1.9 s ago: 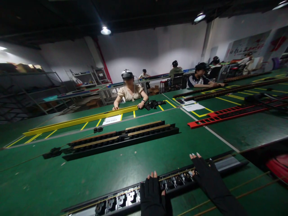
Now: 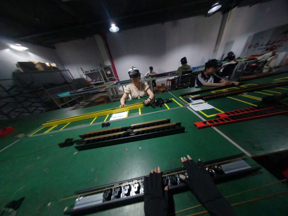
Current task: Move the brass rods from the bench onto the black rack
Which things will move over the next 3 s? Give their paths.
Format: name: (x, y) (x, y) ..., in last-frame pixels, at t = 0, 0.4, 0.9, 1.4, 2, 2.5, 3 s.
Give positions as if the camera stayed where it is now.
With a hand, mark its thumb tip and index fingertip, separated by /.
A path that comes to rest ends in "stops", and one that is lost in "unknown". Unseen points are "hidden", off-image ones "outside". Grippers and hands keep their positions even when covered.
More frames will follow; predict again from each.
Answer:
thin brass rod: (158, 176) (158, 175) (159, 175) (158, 176) (164, 175) stops
left hand: (162, 183)/(159, 168) (162, 183)/(159, 169) (163, 182)/(158, 167) (163, 178)/(159, 167) (163, 182)/(161, 169) (156, 185)/(150, 171) (146, 191)/(139, 173)
right hand: (182, 173)/(179, 159) (177, 176)/(175, 162) (169, 181)/(167, 163) (165, 185)/(163, 168) (163, 188)/(162, 170) (164, 189)/(161, 172) (168, 188)/(161, 170)

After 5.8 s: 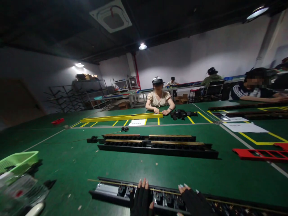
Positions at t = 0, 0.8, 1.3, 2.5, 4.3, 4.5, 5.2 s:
thin brass rod: (178, 194) (167, 192) (161, 192) (171, 193) (173, 183) stops
left hand: (149, 197)/(148, 183) (140, 192)/(140, 179) (129, 188)/(128, 176) (144, 189)/(141, 175) (180, 192)/(173, 175) (182, 194)/(174, 175) (181, 192)/(177, 176)
right hand: (179, 209)/(179, 190) (184, 211)/(181, 193) (183, 210)/(180, 190) (183, 210)/(180, 191) (183, 191)/(173, 173) (179, 191)/(169, 174) (187, 201)/(189, 176)

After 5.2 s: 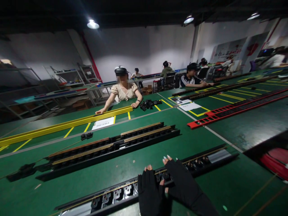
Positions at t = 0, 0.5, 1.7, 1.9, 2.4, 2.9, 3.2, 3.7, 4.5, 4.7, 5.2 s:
right hand: (166, 184)/(164, 161) (179, 171)/(179, 155) (194, 164)/(194, 150) (191, 165)/(191, 151) (185, 167)/(183, 153) (177, 172)/(175, 157) (171, 174)/(169, 159) (164, 182)/(162, 164) (161, 184)/(157, 168) (161, 182)/(156, 167) (162, 182)/(157, 167)

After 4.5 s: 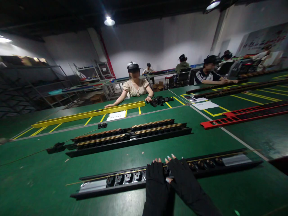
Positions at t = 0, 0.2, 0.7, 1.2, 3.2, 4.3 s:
left hand: (167, 174)/(161, 160) (166, 170)/(163, 158) (164, 173)/(159, 158) (157, 170)/(151, 157) (127, 169)/(127, 161) (134, 167)/(134, 161)

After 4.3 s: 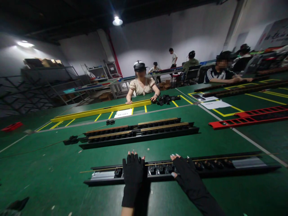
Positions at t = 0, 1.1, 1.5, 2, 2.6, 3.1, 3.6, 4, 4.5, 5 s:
thin brass rod: (170, 163) (170, 162) (171, 163) (169, 163) (164, 163) stops
left hand: (139, 162)/(140, 156) (157, 165)/(155, 156) (165, 165)/(159, 153) (174, 165)/(167, 153) (177, 167)/(168, 155) stops
right hand: (174, 172)/(172, 158) (174, 172)/(172, 158) (173, 172)/(172, 158) (177, 170)/(171, 157) (181, 170)/(180, 155) (189, 168)/(191, 153) (200, 165)/(200, 151) (206, 163)/(206, 150) (214, 161)/(210, 148) (206, 161)/(200, 151)

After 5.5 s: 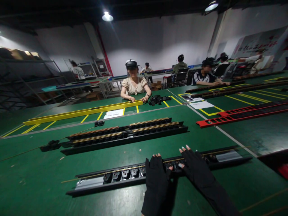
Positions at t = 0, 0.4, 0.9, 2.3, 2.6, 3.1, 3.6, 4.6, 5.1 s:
left hand: (169, 167)/(161, 156) (168, 166)/(161, 156) (168, 167)/(161, 156) (175, 167)/(166, 153) (173, 166)/(162, 152) (165, 163)/(154, 150) (159, 162)/(149, 151) (140, 159)/(136, 152) (132, 159)/(126, 154)
right hand: (181, 164)/(180, 152) (174, 168)/(175, 152) (173, 168)/(169, 154) (171, 169)/(163, 157) (170, 168)/(163, 158) (168, 169)/(163, 157) (164, 172)/(163, 159) stops

